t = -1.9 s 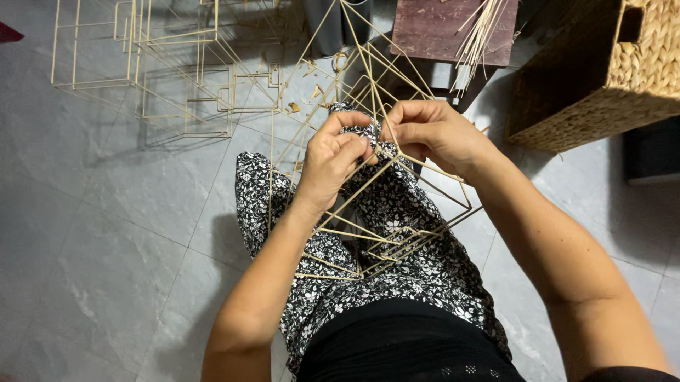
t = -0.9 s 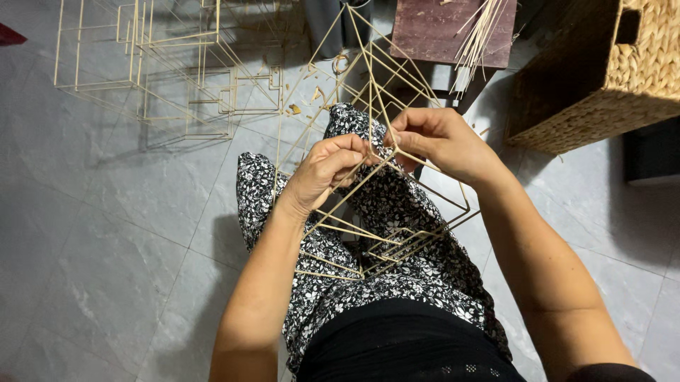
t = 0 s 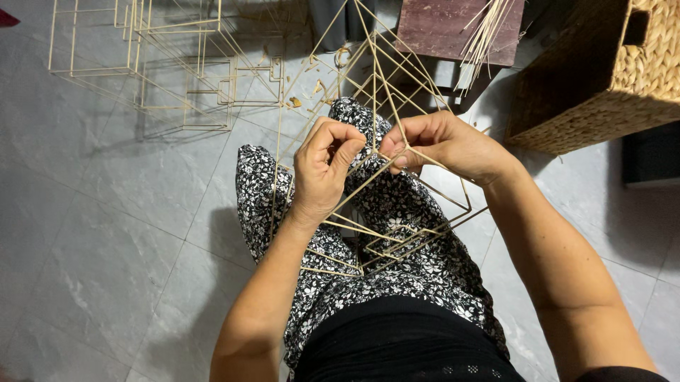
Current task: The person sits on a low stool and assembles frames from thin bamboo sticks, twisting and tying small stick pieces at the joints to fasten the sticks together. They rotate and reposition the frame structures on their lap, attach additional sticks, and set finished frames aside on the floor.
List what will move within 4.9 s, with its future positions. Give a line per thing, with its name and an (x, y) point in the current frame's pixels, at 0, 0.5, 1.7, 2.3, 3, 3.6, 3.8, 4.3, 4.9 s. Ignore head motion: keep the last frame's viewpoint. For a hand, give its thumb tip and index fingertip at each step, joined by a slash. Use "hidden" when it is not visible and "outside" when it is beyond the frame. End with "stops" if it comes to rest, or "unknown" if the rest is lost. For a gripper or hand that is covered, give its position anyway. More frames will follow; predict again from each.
left hand: (360, 140)/(356, 140) (370, 140)/(367, 138) (380, 166)/(376, 150) (356, 162)/(366, 165) (323, 153)/(327, 160) (307, 141)/(310, 153) (297, 122)/(309, 132) (358, 189)/(350, 158) (354, 165)/(353, 163)
right hand: (397, 159)/(386, 154) (398, 166)/(390, 161) (398, 165)/(392, 159) (398, 164)/(393, 164) (402, 138)/(385, 134) (408, 150)/(390, 160) (398, 171)/(385, 180) (390, 182)/(379, 189) (387, 183)/(376, 192)

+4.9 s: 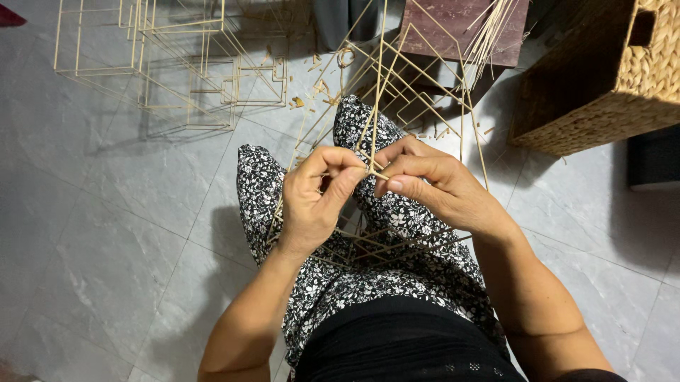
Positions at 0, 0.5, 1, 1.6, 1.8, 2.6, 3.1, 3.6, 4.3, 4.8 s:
left hand: (358, 168)/(357, 165) (359, 187)/(356, 174) (364, 136)/(362, 129) (364, 153)/(364, 153) (365, 151)/(370, 151) (371, 148)/(372, 153) (378, 151)/(376, 150) (367, 137)/(369, 140) (378, 150)/(377, 148) (385, 157)/(382, 152)
right hand: (392, 187)/(380, 195) (397, 185)/(385, 191) (390, 187)/(379, 195) (403, 174)/(390, 160) (406, 151)/(395, 139) (399, 139)/(400, 134) (386, 138)/(388, 134) (387, 160)/(391, 153) (376, 154)/(378, 139) (387, 140)/(384, 139)

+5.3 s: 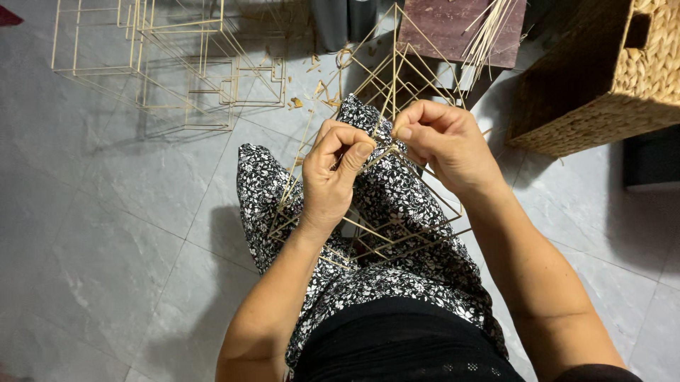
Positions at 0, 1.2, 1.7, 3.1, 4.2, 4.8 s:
bamboo stick box frame: (372, 138) (377, 142) (374, 143) (353, 156) (249, 134) (122, 156)
bamboo stick box frame with protruding stick: (407, 159) (407, 159) (407, 159) (407, 159) (423, 161) (468, 124)
left hand: (371, 143)/(369, 145) (374, 132)/(375, 132) (378, 130)/(373, 130) (327, 176)/(318, 181) (166, 133)/(178, 162) outside/(38, 211)
right hand: (403, 129)/(400, 132) (407, 146)/(405, 137) (413, 132)/(409, 138) (388, 127)/(373, 123) (516, 134)/(507, 133) (612, 119)/(606, 117)

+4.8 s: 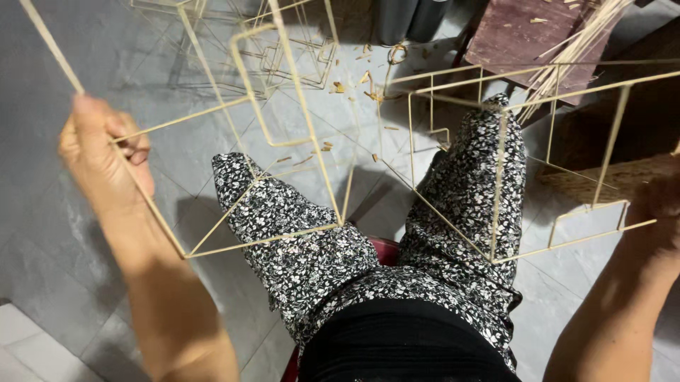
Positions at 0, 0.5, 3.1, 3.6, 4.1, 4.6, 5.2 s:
bamboo stick box frame: (202, 106) (200, 102) (279, 121) (370, 134) (337, 127) (304, 139) (282, 194)
bamboo stick box frame with protruding stick: (526, 154) (561, 143) (587, 149) (623, 144) (611, 115) (576, 128) (488, 142)
left hand: (75, 107)/(111, 143) (62, 137)/(106, 172) (187, 138)/(206, 159) (295, 96)/(306, 116) (280, 97)/(285, 113) (226, 96)/(230, 104) (263, 74)/(309, 82)
right hand: outside/(679, 181) outside outside outside outside outside outside/(640, 241)

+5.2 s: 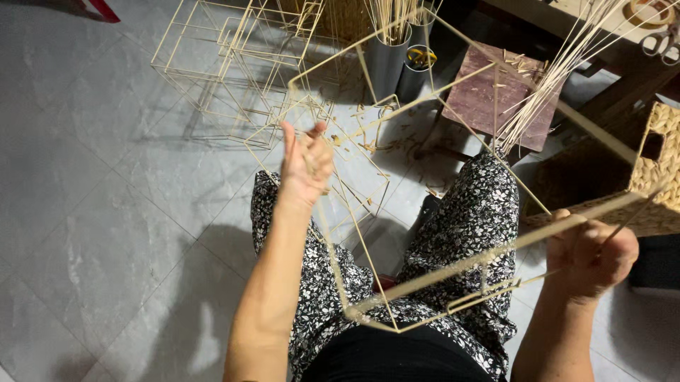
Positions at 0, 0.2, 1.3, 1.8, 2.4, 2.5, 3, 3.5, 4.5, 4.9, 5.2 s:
bamboo stick box frame with protruding stick: (462, 175) (438, 173) (412, 148) (436, 165) (418, 164) (412, 162) (422, 167) (424, 165) (423, 167) stops
left hand: (285, 123)/(320, 130) (292, 111)/(309, 117) (400, 212)/(402, 206) (406, 249)/(399, 246) (415, 294)/(401, 292) (411, 299)/(396, 297) (406, 316)/(394, 307) (403, 317)/(394, 309) (396, 303)/(382, 291) (390, 293)/(386, 260) (391, 296)/(386, 273)
right hand: (631, 246)/(592, 255) (585, 260)/(565, 250) (500, 187)/(486, 184) (496, 188)/(487, 192) (499, 220)/(506, 197) (485, 236)/(486, 217) (415, 290)/(392, 246) (413, 290)/(407, 282) (404, 255)/(406, 244) (426, 255)/(424, 242) (425, 277)/(416, 256)

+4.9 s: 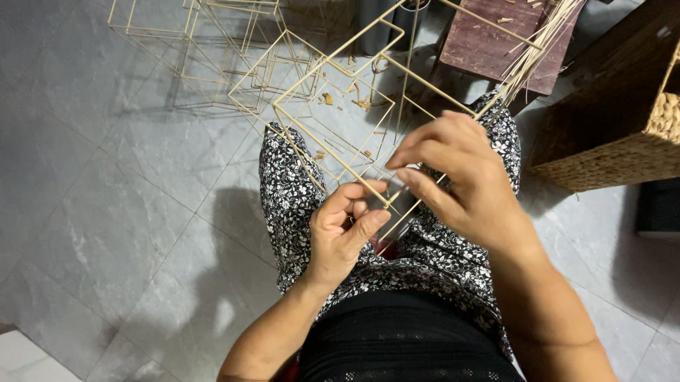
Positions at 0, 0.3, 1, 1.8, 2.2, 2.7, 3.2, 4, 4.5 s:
left hand: (384, 215)/(381, 190) (385, 216)/(380, 198) (391, 216)/(370, 206) (373, 198)/(378, 200) (381, 201)/(384, 196) (389, 219)/(386, 216) (378, 207)/(383, 192) (350, 227)/(360, 227) (349, 233)/(349, 256)
right hand: (409, 177)/(408, 167) (412, 199)/(404, 183) (383, 250)/(388, 239) (397, 206)/(389, 190) (397, 204)/(397, 197) (403, 187)/(407, 180) (394, 172)/(392, 166) (441, 177)/(438, 180) (402, 216)/(388, 210)

